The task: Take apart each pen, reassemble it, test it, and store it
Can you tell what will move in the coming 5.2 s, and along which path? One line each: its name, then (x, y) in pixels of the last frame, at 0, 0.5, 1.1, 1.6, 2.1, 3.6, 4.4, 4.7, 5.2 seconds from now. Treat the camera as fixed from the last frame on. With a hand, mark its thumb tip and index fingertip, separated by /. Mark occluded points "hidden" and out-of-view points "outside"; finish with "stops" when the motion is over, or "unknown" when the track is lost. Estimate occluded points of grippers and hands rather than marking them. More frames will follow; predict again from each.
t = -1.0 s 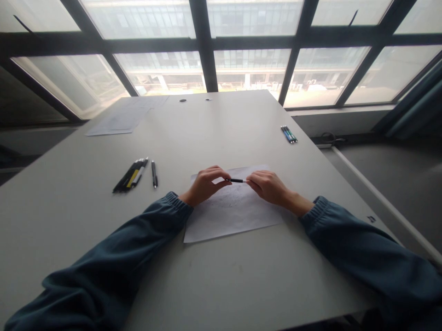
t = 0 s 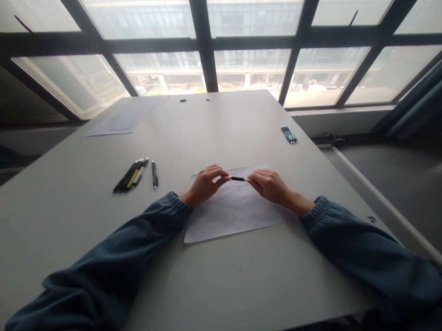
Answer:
white pen with black grip: (248, 180) (248, 180) (247, 181) (248, 181) (247, 181) (247, 181) (248, 181) (247, 174) (269, 171)
left hand: (231, 179)/(229, 179) (234, 185)/(232, 173) (230, 178)/(224, 187) (232, 182)/(232, 179) (227, 175)/(224, 185) (229, 179)/(224, 188) (233, 183)/(230, 183) (231, 178)/(228, 178) (229, 177)/(228, 184)
right hand: (248, 182)/(249, 184) (249, 182)/(249, 184) (248, 183)/(249, 186) (248, 183)/(249, 185) (248, 183)/(249, 186) (247, 184)/(249, 186) (248, 183)/(248, 186) (252, 172)/(253, 171) (284, 146)/(278, 160)

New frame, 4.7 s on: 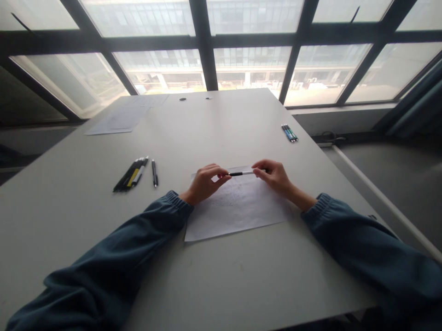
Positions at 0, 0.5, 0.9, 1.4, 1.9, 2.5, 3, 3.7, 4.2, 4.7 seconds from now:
white pen with black grip: (247, 173) (269, 169) (272, 171) (273, 164) (265, 171) (264, 173) (263, 173) (263, 173) (270, 169) (252, 177)
left hand: (231, 177)/(229, 177) (229, 176)/(228, 183) (230, 178)/(230, 182) (232, 187)/(237, 185) (235, 193)/(243, 184) (235, 193)/(243, 183) (235, 193)/(243, 183) (234, 193)/(243, 183) (234, 194)/(241, 186) (234, 184)/(236, 180)
right hand: (252, 171)/(253, 170) (285, 145)/(278, 158) (282, 149)/(282, 160) (286, 145)/(269, 154) (250, 171)/(251, 172) (248, 179)/(255, 182) (248, 178)/(255, 182) (248, 178)/(255, 182) (257, 164)/(256, 168) (248, 181)/(245, 178)

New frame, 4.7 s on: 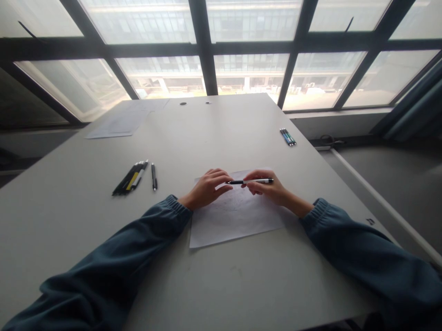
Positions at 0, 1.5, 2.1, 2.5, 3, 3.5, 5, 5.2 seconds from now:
white pen with black grip: (251, 181) (240, 169) (236, 170) (237, 170) (280, 142) (285, 147) (282, 136) (283, 136)
left hand: (233, 188)/(235, 184) (224, 173)/(225, 170) (220, 170)/(222, 167) (221, 170)/(222, 165) (217, 168)/(220, 166) (218, 170)/(222, 170) (222, 169)/(224, 170) (223, 170)/(225, 170)
right hand: (247, 185)/(244, 182) (259, 166)/(256, 165) (255, 173)/(253, 174) (256, 173)/(255, 175) (292, 152)/(291, 154) (290, 156)/(292, 158) (287, 145)/(287, 146) (287, 145)/(287, 146)

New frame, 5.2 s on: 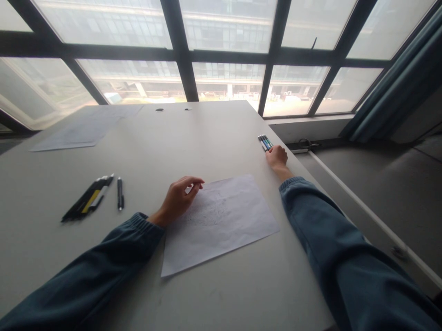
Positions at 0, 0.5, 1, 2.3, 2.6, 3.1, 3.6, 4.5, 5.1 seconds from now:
left hand: (200, 184)/(203, 184) (200, 185)/(204, 185) (202, 188)/(206, 187) (202, 190)/(207, 188) (202, 190)/(207, 188) (202, 190)/(207, 189) (202, 191)/(207, 192) (104, 184)/(103, 185) (115, 182)/(111, 178)
right hand: (268, 152)/(268, 153) (268, 151)/(268, 153) (267, 152)/(268, 153) (268, 153)/(271, 154) (268, 152)/(271, 154) (269, 153)/(270, 154) (245, 168)/(249, 176) (237, 182)/(240, 187) (237, 182)/(240, 187)

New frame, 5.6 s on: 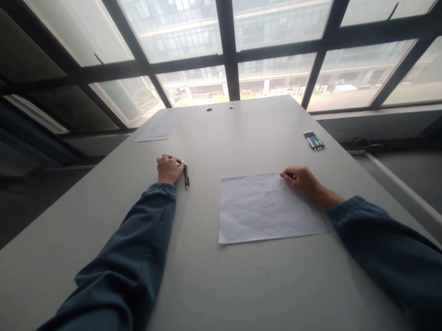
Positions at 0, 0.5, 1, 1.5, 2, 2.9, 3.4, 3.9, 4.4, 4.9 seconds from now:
white pen with black grip and clip: (178, 169) (175, 163) (245, 176) (267, 175) (267, 172) stops
left hand: (184, 163)/(181, 164) (175, 151)/(173, 150) (236, 160)/(233, 153) (249, 176)/(244, 175) stops
right hand: (282, 175)/(283, 180) (282, 175)/(283, 180) (281, 175)/(282, 180) (284, 174)/(280, 177) (284, 172)/(284, 170) stops

